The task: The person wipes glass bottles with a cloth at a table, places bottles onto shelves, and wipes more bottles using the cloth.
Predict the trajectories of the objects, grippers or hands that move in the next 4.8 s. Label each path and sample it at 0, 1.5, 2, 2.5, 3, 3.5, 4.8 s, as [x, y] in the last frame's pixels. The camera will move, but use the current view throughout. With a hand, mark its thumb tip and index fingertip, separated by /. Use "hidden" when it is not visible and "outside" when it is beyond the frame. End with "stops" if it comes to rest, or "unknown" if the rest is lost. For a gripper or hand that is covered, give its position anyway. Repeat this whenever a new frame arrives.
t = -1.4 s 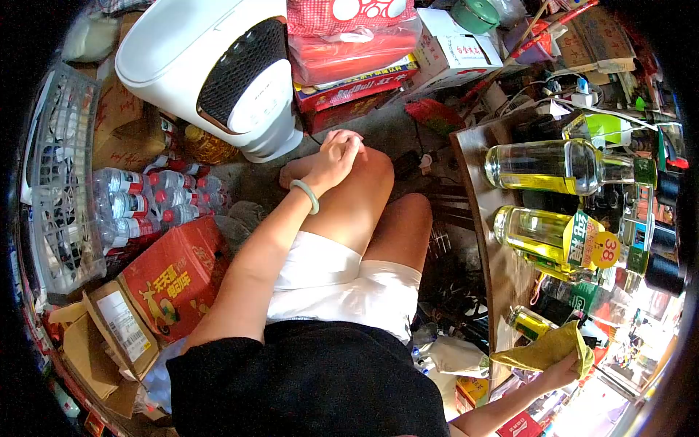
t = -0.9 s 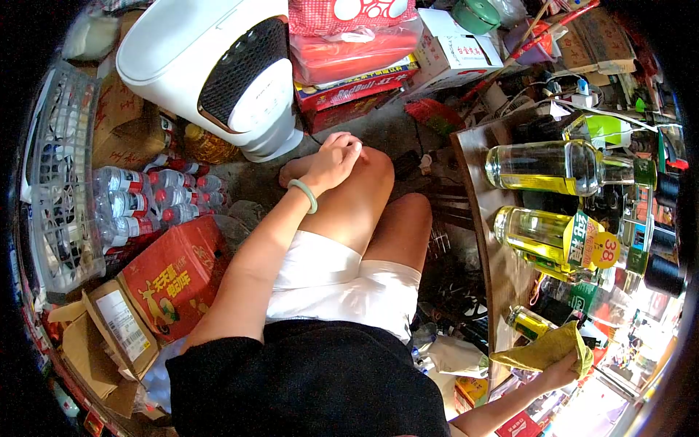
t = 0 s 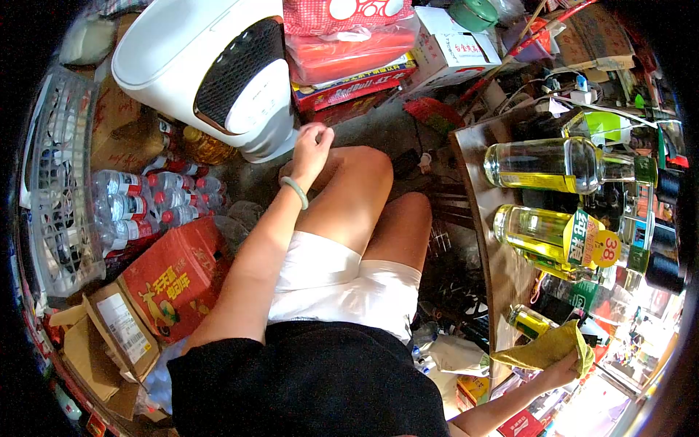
left hand: [336, 130]/[329, 133] [272, 150]/[275, 157] [289, 176]/[313, 184] [289, 150]/[300, 165] [285, 157]/[300, 162] [294, 149]/[298, 168] [275, 158]/[288, 166]

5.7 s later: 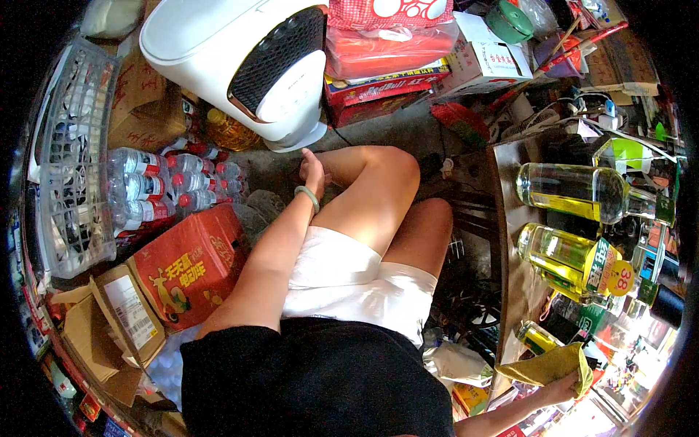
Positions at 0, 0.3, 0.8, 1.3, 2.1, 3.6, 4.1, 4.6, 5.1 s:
yellow cloth: [552, 366] [551, 366] [550, 366] [550, 365] [549, 365] [568, 366] [572, 364] [569, 365] [566, 365]
small white-capped glass bottle: [543, 341] [542, 341] [542, 341] [542, 341] [540, 342] [553, 362] [559, 364] [558, 361] [557, 358]
left hand: [301, 148]/[310, 160] [305, 146]/[314, 160] [303, 149]/[314, 159] [307, 145]/[316, 161] [309, 146]/[329, 159] [420, 205]/[408, 201] [360, 181]/[347, 170] stops
right hand: [581, 371]/[584, 372] [583, 371]/[587, 372] [582, 372]/[587, 374] [583, 371]/[586, 374] [584, 370]/[587, 372] [571, 359]/[582, 361] [576, 356]/[586, 357] [572, 358]/[583, 361] [567, 359]/[582, 362]

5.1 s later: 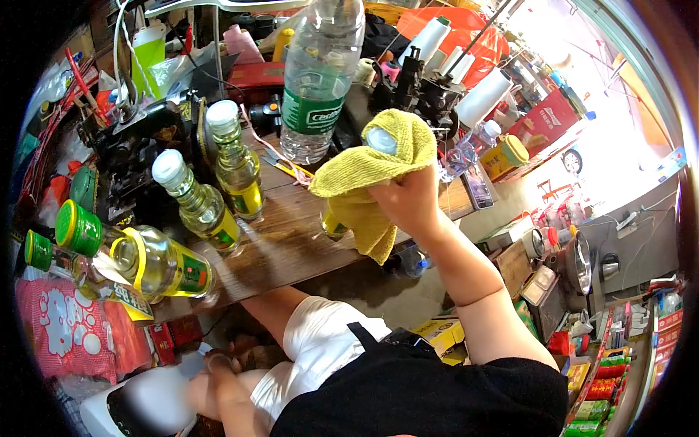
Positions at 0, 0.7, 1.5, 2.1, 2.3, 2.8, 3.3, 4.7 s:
yellow cloth: [369, 173] [376, 177] [392, 174] [393, 172] [389, 175] [392, 173] [375, 178] [350, 214]
small white-capped glass bottle: [342, 210] [333, 212] [351, 204] [351, 204] [348, 207] [350, 205] [339, 210] [357, 200]
left hand: [230, 336]/[222, 344] [227, 345]/[219, 352] [225, 345]/[216, 353] [234, 347]/[223, 352] [235, 345]/[222, 349] [231, 345]/[221, 350] [221, 333]/[211, 336] [321, 234]/[314, 205]
right hand: [358, 170]/[369, 129] [384, 154]/[397, 121] [415, 138]/[423, 123] [418, 137]/[423, 123] [413, 137]/[420, 122] [416, 139]/[424, 123] [390, 143]/[404, 114] [332, 211]/[338, 175]

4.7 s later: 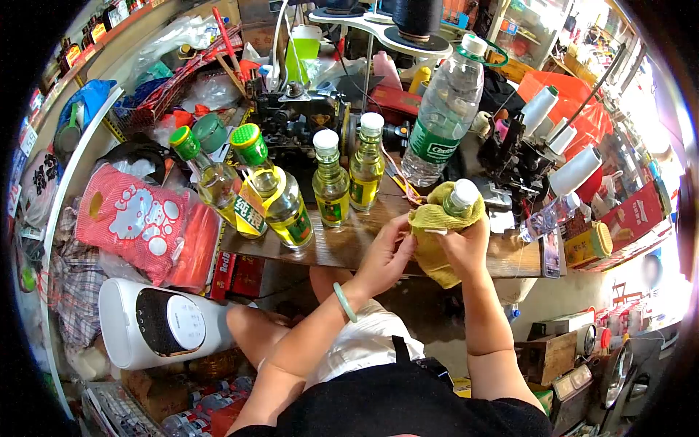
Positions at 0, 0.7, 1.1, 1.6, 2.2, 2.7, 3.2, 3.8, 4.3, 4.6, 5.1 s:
yellow cloth: [439, 227] [447, 254] [400, 299] [337, 333] [348, 320] [318, 325] [344, 329] [338, 330] [336, 321] [353, 321] [426, 311]
small white-capped glass bottle: [448, 219] [419, 280] [365, 328] [292, 360] [285, 336] [296, 320] [293, 341] [287, 322] [283, 344] [304, 343] [343, 284]
left hand: [412, 237]/[415, 214] [440, 284]/[424, 256] [379, 350]/[366, 328] [271, 377]/[269, 369] [279, 360]/[262, 318] [294, 353]/[302, 307] [268, 379]/[272, 323] [309, 332]/[288, 303] [307, 358]/[263, 324] [325, 351]/[280, 330] [378, 287]/[338, 254]
right hand: [427, 220]/[440, 195] [418, 261]/[425, 244] [363, 333]/[363, 302] [327, 327]/[316, 322] [339, 323]/[335, 308] [307, 353]/[300, 312] [321, 333]/[314, 317] [321, 351]/[310, 326] [320, 331]/[313, 309] [339, 320]/[334, 313] [436, 327]/[444, 317]

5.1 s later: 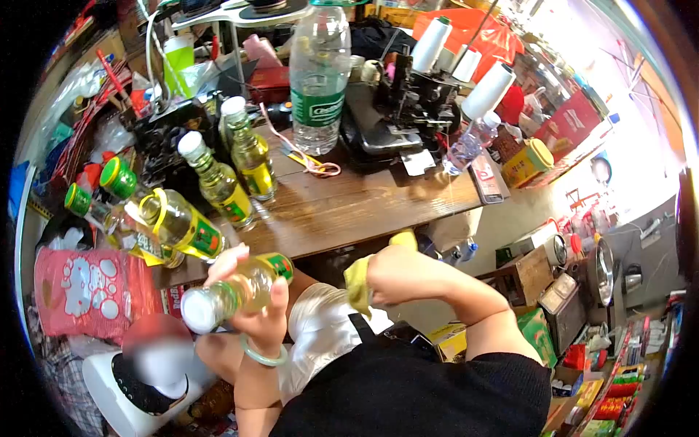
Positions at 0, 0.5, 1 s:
yellow cloth: [363, 280] [490, 221] [420, 255]
small white-capped glass bottle: [246, 287] [261, 228] [282, 195]
left hand: [282, 278]/[230, 258] [293, 227]/[255, 205] [315, 200]/[264, 178]
right hand: [380, 293]/[385, 280] [482, 230]/[501, 225] [426, 261]/[426, 247]

